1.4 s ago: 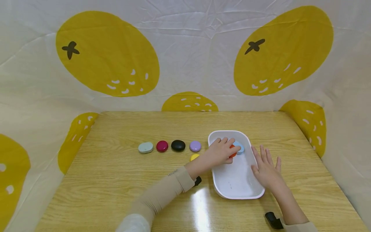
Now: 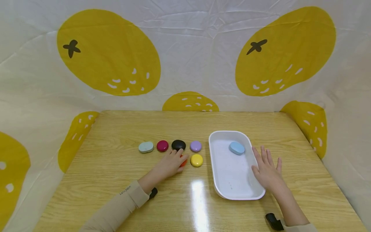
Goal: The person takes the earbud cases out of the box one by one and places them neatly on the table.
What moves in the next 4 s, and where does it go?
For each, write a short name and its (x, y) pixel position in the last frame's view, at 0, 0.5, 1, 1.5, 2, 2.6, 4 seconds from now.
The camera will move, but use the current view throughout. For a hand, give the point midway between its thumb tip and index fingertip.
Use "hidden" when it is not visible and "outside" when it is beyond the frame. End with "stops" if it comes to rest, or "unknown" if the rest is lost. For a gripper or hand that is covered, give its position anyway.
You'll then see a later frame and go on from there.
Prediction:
light blue earbud case: (237, 148) (237, 148) (237, 148) (238, 148) (238, 149) (236, 150) (166, 154)
left hand: (185, 164) (191, 157) (226, 150) (240, 150) (241, 152) (241, 153) (171, 156)

